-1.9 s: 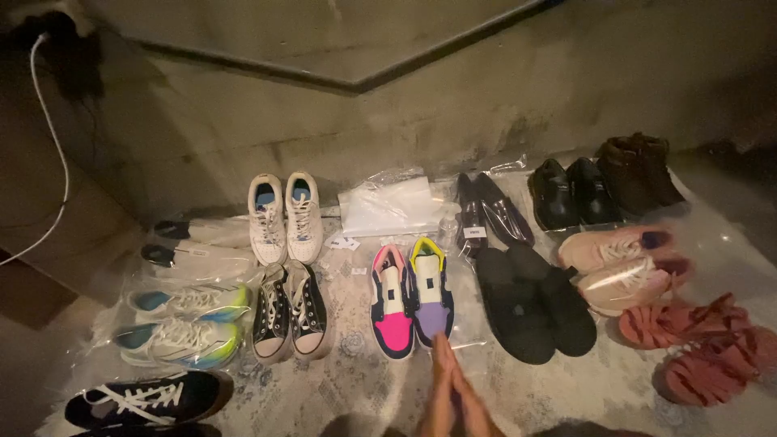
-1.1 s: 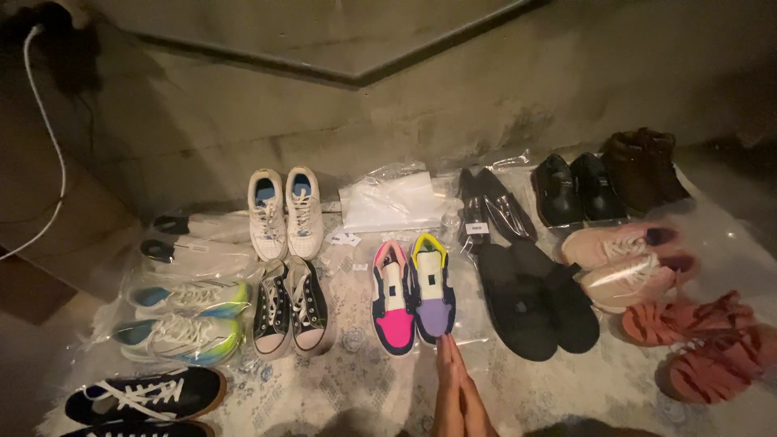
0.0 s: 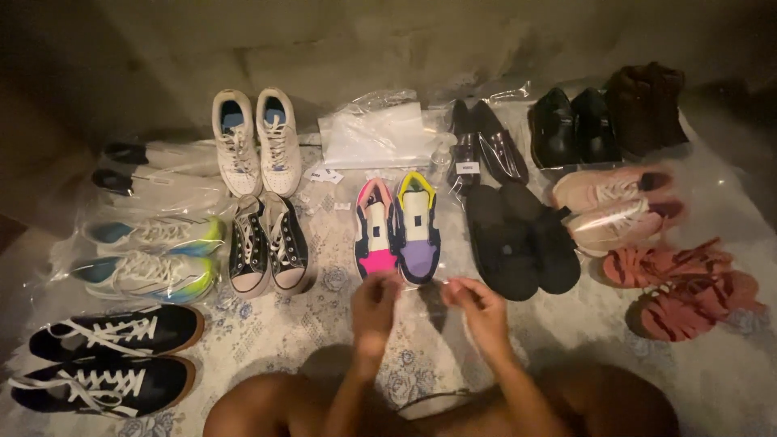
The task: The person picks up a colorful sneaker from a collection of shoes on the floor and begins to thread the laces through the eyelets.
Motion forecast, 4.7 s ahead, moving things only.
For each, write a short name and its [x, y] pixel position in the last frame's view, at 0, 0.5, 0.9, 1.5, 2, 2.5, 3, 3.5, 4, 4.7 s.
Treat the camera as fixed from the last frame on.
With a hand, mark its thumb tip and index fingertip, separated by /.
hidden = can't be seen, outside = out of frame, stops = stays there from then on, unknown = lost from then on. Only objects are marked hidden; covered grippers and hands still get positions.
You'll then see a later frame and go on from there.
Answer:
sneaker with purple toe and yellow collar: [416, 227] [416, 227] [416, 227] [416, 227] [416, 227] [416, 227] [416, 227] [416, 227] [416, 227] [411, 212]
left hand: [395, 283]/[400, 277] [400, 278]/[419, 272] [465, 315]/[465, 267] [474, 331]/[481, 284] [468, 329]/[450, 277] [454, 324]/[439, 288] [450, 339]/[463, 299] [497, 338]/[497, 293] [381, 256]/[381, 263] [402, 257]/[352, 230]
right hand: [455, 289]/[449, 280] [439, 298]/[439, 269] [470, 290]/[462, 255] [475, 292]/[461, 260] [432, 323]/[438, 279] [399, 370]/[411, 293] [416, 386]/[402, 363] [494, 269]/[453, 250] [432, 261]/[431, 284] [396, 262]/[433, 214]

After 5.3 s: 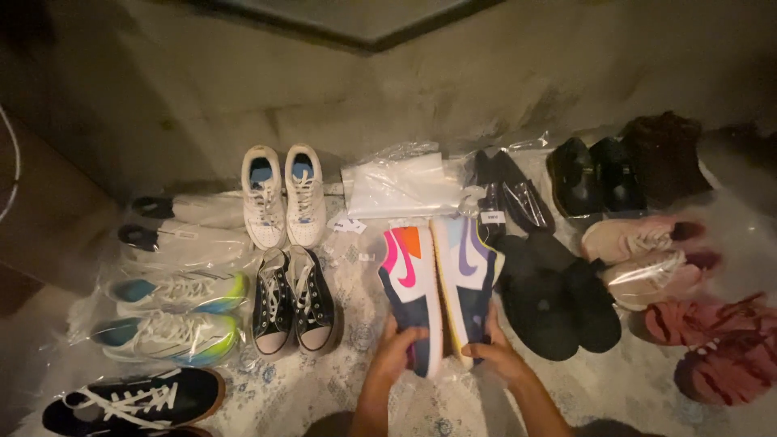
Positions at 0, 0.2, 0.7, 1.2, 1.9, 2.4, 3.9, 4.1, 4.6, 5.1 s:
sneaker with pink toe and pink collar: [412, 297] [419, 300] [420, 336] [416, 340] [423, 341] [429, 339] [386, 323] [383, 306] [384, 289] [390, 300]
sneaker with purple toe and yellow collar: [466, 289] [476, 291] [486, 329] [510, 332] [473, 334] [483, 335] [433, 279] [433, 279] [432, 277] [453, 283]
left hand: [425, 332]/[407, 304] [436, 333]/[430, 312] [441, 381]/[433, 339] [391, 350]/[437, 331] [442, 376]/[435, 355] [454, 373]/[422, 335] [418, 346]/[368, 325] [413, 338]/[367, 314] [405, 313]/[364, 290] [450, 312]/[409, 280]
right hand: [469, 352]/[484, 297] [461, 338]/[486, 296] [475, 404]/[481, 356] [553, 359]/[494, 334] [470, 378]/[476, 342] [469, 375]/[486, 342] [425, 316]/[455, 280] [420, 315]/[455, 278] [421, 317]/[456, 278] [447, 325]/[477, 285]

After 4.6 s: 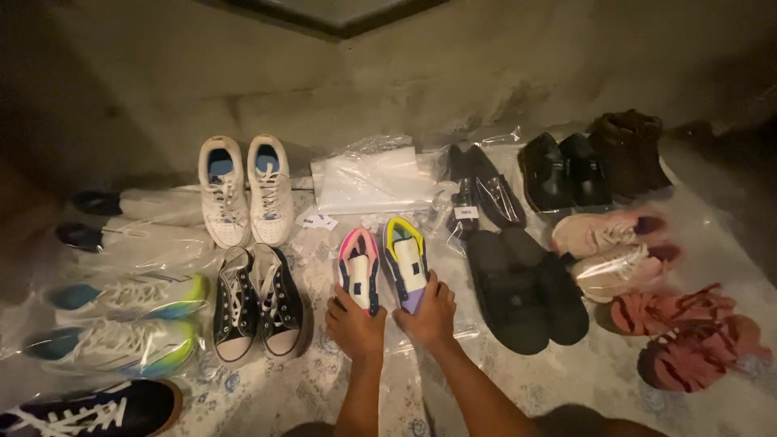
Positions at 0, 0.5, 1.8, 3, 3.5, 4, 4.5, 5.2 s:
sneaker with pink toe and pink collar: [358, 284] [371, 296] stops
sneaker with purple toe and yellow collar: [408, 271] [432, 279] [409, 330] [417, 338] [468, 335] [441, 395] [429, 358] [438, 346]
left hand: [381, 309]/[336, 286] [429, 310]/[385, 276] [412, 335]/[409, 326] [429, 333]/[401, 313] [483, 384]/[452, 330] [407, 343]/[406, 334] [395, 334]/[383, 299] [452, 358]/[434, 338]
right hand: [397, 313]/[433, 271] [425, 321]/[455, 279] [415, 403]/[434, 333] [429, 401]/[458, 318] [462, 372]/[473, 318] [451, 436]/[433, 364] [446, 412]/[455, 333] [449, 401]/[464, 329]

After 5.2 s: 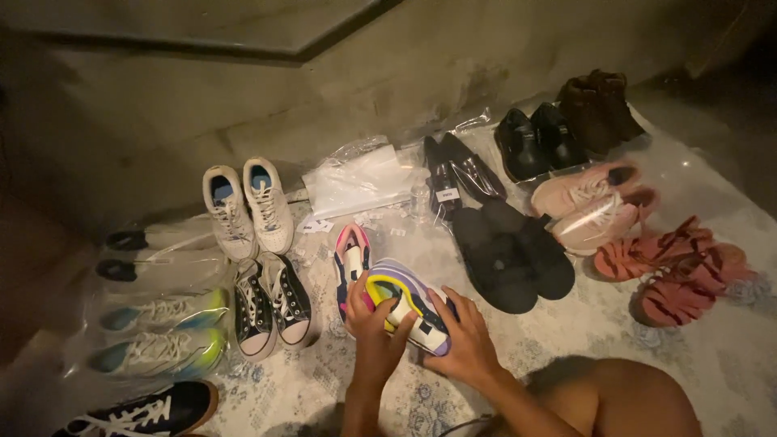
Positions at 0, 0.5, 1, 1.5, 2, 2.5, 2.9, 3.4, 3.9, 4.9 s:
sneaker with purple toe and yellow collar: [407, 311] [426, 322] [426, 324] [427, 326] [426, 325] [424, 326] [425, 327] [424, 326] [424, 328] [430, 335]
left hand: [416, 317]/[401, 303] [414, 317]/[415, 306] [428, 329]/[413, 312] [422, 377]/[435, 359] [434, 334]/[422, 342] [438, 331]/[416, 348] [433, 322]/[419, 337] [417, 316]/[414, 306] [426, 315]/[413, 339] [449, 376]/[424, 371]
right hand: [427, 359]/[429, 293] [417, 351]/[437, 283] [429, 319]/[431, 306] [464, 364]/[449, 352] [436, 329]/[443, 325] [433, 333]/[442, 331] [433, 320]/[443, 329] [430, 325]/[433, 308] [434, 316]/[443, 332] [453, 384]/[473, 374]

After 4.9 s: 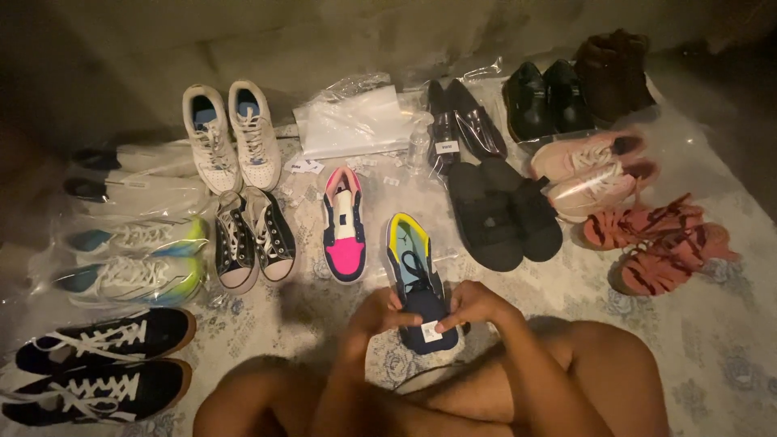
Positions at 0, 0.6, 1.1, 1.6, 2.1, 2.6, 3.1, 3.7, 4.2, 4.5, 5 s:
sneaker with purple toe and yellow collar: [419, 284] [418, 289] [416, 290] [415, 286] [412, 277] [413, 278] [411, 278] [412, 277] [413, 277] [413, 275] [421, 267]
dark shoelace: [414, 267] [405, 261] [418, 248] [439, 227] [464, 279] [472, 279] stops
left hand: [435, 324]/[410, 317] [439, 319]/[409, 308] [438, 317]/[412, 307] [441, 313]/[407, 293] [406, 323]/[404, 262] [412, 297]/[408, 264] [404, 284]/[392, 235] [401, 277]/[392, 240] [408, 268]/[383, 235] [408, 265]/[388, 244] [409, 255]/[380, 233]
right hand: [438, 332]/[458, 324] [412, 271]/[416, 275] [414, 278]/[417, 279] [470, 220]/[468, 208] [479, 278]/[484, 269] [430, 299]/[423, 266] [418, 275]/[421, 233] [422, 262]/[412, 233] [419, 277]/[420, 238] [394, 304]/[422, 239] [417, 274]/[454, 227]

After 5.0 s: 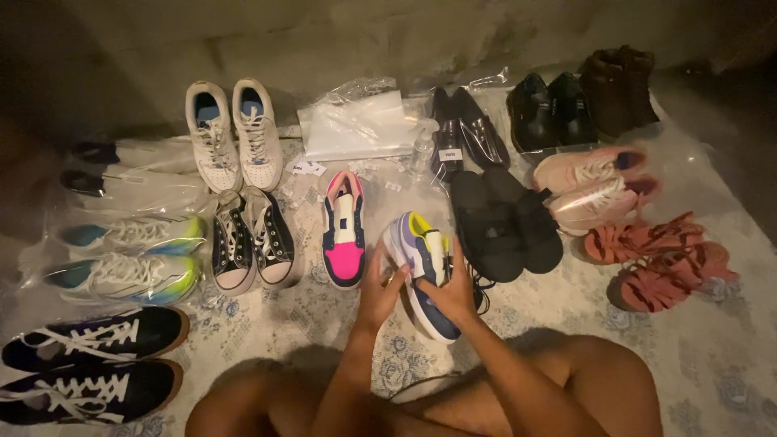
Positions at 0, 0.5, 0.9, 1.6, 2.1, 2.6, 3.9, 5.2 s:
sneaker with purple toe and yellow collar: [424, 274] [410, 278] [397, 293] [423, 253] [423, 250] [402, 275] [382, 242] [399, 269]
left hand: [412, 262]/[383, 238] [403, 258]/[375, 242] [351, 247]/[338, 241] [442, 284]/[421, 252] [423, 274]/[418, 245] [316, 253]/[327, 231] [396, 274]/[383, 253] [360, 254]/[359, 234]
right hand: [419, 281]/[458, 235] [425, 289]/[441, 240] [423, 286]/[423, 267] [435, 281]/[436, 263] [426, 286]/[437, 253] [422, 322]/[421, 269] [418, 302]/[420, 259] [407, 325]/[425, 255]

